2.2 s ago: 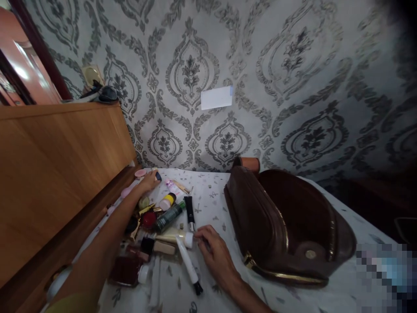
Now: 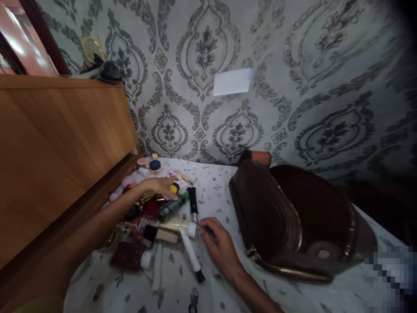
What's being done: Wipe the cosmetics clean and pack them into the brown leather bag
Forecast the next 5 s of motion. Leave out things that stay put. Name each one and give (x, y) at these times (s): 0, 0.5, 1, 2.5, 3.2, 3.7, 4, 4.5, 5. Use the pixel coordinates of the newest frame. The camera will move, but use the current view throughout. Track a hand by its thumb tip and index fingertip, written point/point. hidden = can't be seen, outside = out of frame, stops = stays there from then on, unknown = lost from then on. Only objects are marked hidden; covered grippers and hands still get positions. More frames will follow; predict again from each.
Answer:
yellow bottle with black cap: (173, 188) (171, 184) (177, 181) (173, 179) stops
beige foundation bottle with black cap: (162, 235) (162, 235) (162, 235) (162, 235) (162, 235) (163, 236) (165, 229) (168, 226) (176, 223)
white tube with black cap: (192, 254) (192, 254) (192, 254) (192, 254) (192, 254) (192, 254) (192, 254) (188, 241) (195, 237)
dark red bottle with white cap: (131, 256) (131, 256) (131, 256) (131, 256) (131, 256) (131, 256) (131, 256) (136, 255) (139, 253)
white wipe: (158, 269) (158, 269) (158, 269) (158, 269) (158, 269) (158, 269) (158, 269) (158, 269) (165, 274)
left hand: (174, 198)/(178, 181) (168, 188)/(176, 182) (175, 187)/(183, 179) (157, 207)/(169, 200) (160, 215)/(161, 204) (152, 232)/(153, 227) (150, 234)/(156, 227) (142, 258)/(144, 252) (158, 260)/(162, 245)
right hand: (203, 229)/(197, 227) (192, 210)/(191, 196) (193, 208)/(192, 196) (194, 208)/(194, 197) (192, 206)/(195, 196) (191, 207)/(191, 205) (172, 237)/(174, 222) (178, 237)/(178, 229) (187, 232)/(187, 228)

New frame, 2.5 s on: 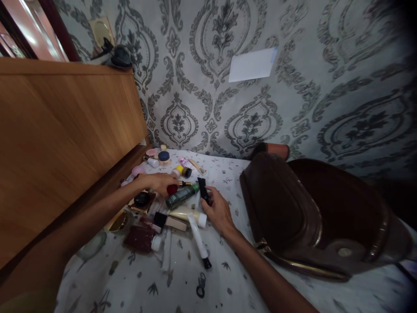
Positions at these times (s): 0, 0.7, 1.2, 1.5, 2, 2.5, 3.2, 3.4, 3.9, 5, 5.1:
beige foundation bottle with black cap: (171, 223) (171, 223) (172, 223) (174, 217) (177, 214) (185, 212) stops
white tube with black cap: (199, 241) (199, 241) (199, 241) (199, 241) (198, 227) (204, 223) (204, 223) (204, 221) stops
dark red bottle with white cap: (142, 239) (142, 239) (142, 239) (142, 239) (147, 239) (150, 237) hidden hidden hidden (159, 247) (159, 247)
white wipe: (167, 252) (167, 252) (167, 252) (167, 252) (167, 252) (174, 258) (183, 266) (183, 265) (186, 268) (196, 269) (196, 269)
left hand: (166, 196)/(178, 190) (169, 204)/(170, 193) (163, 219)/(163, 214) (160, 220)/(166, 215) (153, 242)/(155, 236) (168, 244)/(172, 231) (162, 248)/(164, 229) (164, 247)/(161, 227) (173, 246)/(167, 232) (147, 206)/(142, 193) (147, 209)/(145, 194)
right hand: (203, 199)/(203, 188) (201, 196)/(204, 187) (200, 197)/(200, 196) (181, 224)/(183, 211) (188, 225)/(187, 217) (196, 220)/(197, 217) (195, 220)/(196, 215) stops

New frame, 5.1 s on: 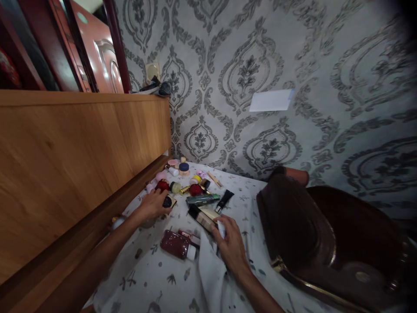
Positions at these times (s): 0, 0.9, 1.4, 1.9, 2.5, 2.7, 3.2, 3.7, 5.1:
white wipe: (211, 270) (211, 264) (211, 262) (211, 262) (212, 264) (211, 264) stops
square gold and black compact: (168, 203) (166, 218) (166, 218) (166, 218) (166, 218) (166, 218) (169, 216) (153, 197) hidden
red jar with copper lid: (163, 186) (165, 185) (166, 182) (167, 182) stops
pink tube: (150, 188) (150, 188) (150, 188) (150, 188) (159, 197) (165, 189) stops
left hand: (169, 210)/(168, 197) (165, 192)/(168, 182) (170, 185)/(168, 181) (171, 186)/(172, 179) (151, 198)/(158, 194) (159, 190)/(165, 186) (166, 226)/(174, 208) (154, 205)/(155, 194) (181, 189)/(183, 187)

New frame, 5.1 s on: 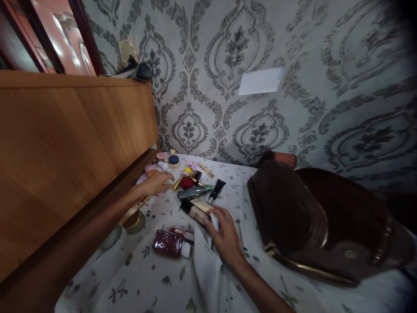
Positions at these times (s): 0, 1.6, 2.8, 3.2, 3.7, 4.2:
left hand: (171, 184)/(173, 182) (186, 184)/(182, 171) (186, 184)/(186, 172) (186, 185)/(186, 173) (186, 185)/(189, 174) (186, 184)/(190, 174)

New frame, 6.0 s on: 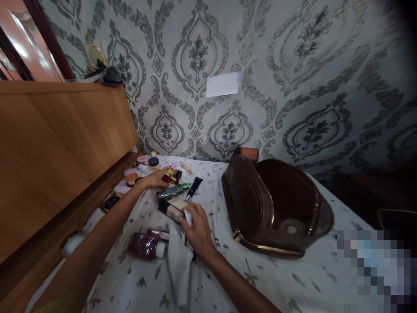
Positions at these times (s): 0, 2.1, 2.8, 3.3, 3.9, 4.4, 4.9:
frosted glass bottle: (73, 243) (73, 243) (73, 243) (73, 243) (77, 245) (80, 245) (79, 252)

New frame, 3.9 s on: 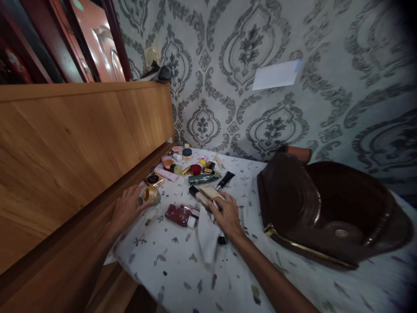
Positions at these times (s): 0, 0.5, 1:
left hand: (150, 198)/(146, 187) (151, 202)/(149, 188) (141, 210)/(142, 191)

